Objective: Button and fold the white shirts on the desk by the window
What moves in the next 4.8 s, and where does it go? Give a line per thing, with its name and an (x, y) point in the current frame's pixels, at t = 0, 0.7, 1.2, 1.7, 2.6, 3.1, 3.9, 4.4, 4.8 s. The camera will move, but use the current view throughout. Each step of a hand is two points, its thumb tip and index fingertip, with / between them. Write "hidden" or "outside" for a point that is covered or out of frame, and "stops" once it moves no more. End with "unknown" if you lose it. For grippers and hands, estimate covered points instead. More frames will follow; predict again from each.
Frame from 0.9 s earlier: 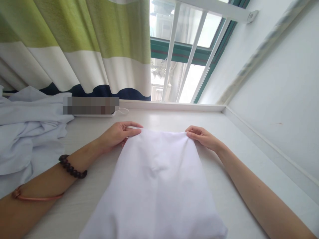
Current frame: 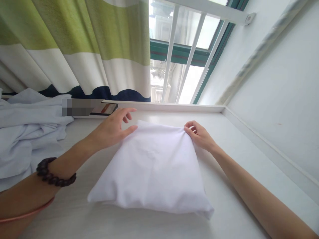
left hand: (138, 127)/(137, 112) (141, 128)/(136, 120) (137, 137)/(137, 126) (155, 135)/(156, 125) (150, 175)/(152, 149) (154, 135)/(150, 124) (140, 208)/(155, 151) (106, 233)/(142, 156) (116, 222)/(141, 155)
right hand: (186, 127)/(186, 128) (178, 140)/(182, 129) (179, 141)/(180, 129) (167, 142)/(171, 129) (164, 177)/(168, 149) (169, 135)/(173, 125) (161, 170)/(167, 142) (167, 186)/(169, 154) (170, 183)/(167, 154)

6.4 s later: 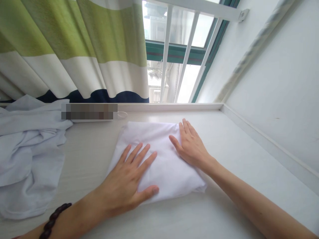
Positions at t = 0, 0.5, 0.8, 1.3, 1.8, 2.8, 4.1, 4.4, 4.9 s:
folded white shirt: (155, 161) (155, 161) (155, 161) (153, 164) (162, 149) (215, 119) (220, 127) stops
left hand: (155, 190)/(157, 155) (150, 193)/(149, 152) (140, 205)/(143, 160) (146, 139)/(138, 127) (149, 173)/(150, 133) (208, 138)/(199, 119) (117, 155)/(122, 143) (117, 156)/(122, 143) (45, 125)/(43, 116)
right hand: (171, 137)/(180, 123) (178, 183)/(180, 149) (183, 192)/(183, 151) (165, 138)/(173, 126) (170, 155)/(174, 134) (218, 122)/(223, 116) (150, 138)/(148, 134) stops

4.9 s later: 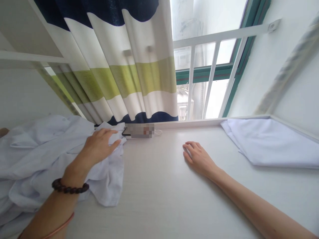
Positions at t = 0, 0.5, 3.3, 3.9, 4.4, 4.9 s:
crumpled white shirt: (100, 166) (91, 163) (118, 160) (126, 168) (164, 169) (157, 166)
left hand: (119, 140)/(117, 134) (86, 139)/(84, 141) (147, 177)/(150, 175) (131, 148)/(133, 146) (130, 149)/(134, 137) (113, 125)/(117, 129)
right hand: (185, 152)/(183, 148) (185, 153)/(183, 148) (176, 164)/(173, 149) (168, 158)/(166, 157) (207, 132)/(209, 131) (223, 119)/(223, 119)

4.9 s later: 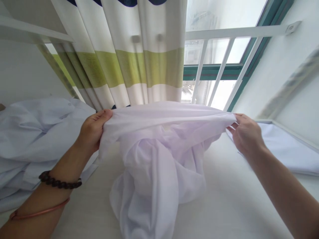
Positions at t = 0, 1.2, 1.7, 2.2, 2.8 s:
crumpled white shirt: (159, 156) (177, 168) (172, 170) (165, 172) (163, 177)
left hand: (118, 111)/(120, 116) (147, 140)/(149, 140) (140, 132)/(144, 128) (148, 148)/(150, 149) (153, 151)/(152, 145)
right hand: (229, 116)/(229, 117) (253, 114)/(253, 114) (217, 136)/(217, 125) (223, 121)/(221, 124) (211, 137)/(218, 146)

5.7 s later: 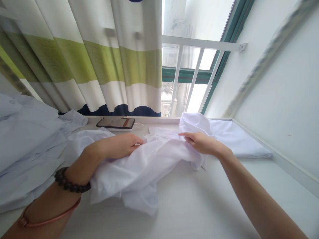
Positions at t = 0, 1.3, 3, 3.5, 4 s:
crumpled white shirt: (147, 163) (162, 182) (165, 186) (160, 187) (166, 180)
black smartphone: (116, 123) (116, 123) (112, 125) (101, 125) (99, 123)
left hand: (146, 146)/(148, 147) (140, 169)/(145, 151) (141, 139)/(134, 131) (132, 136)/(122, 131) unknown
right hand: (187, 138)/(178, 136) (190, 149)/(189, 145) (183, 149)/(184, 146) (183, 148)/(184, 146) (197, 124)/(195, 126)

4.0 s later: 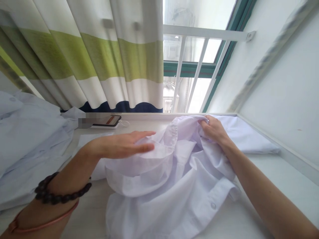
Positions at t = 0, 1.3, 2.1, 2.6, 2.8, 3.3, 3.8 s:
crumpled white shirt: (169, 176) (169, 156) (175, 162) (154, 161) (159, 165) (166, 176) (164, 173)
right hand: (200, 119)/(198, 122) (214, 110)/(222, 100) (205, 136)/(208, 135) (206, 164)/(195, 150) (192, 161)/(184, 142) (215, 139)/(205, 136) (202, 124)/(200, 119)

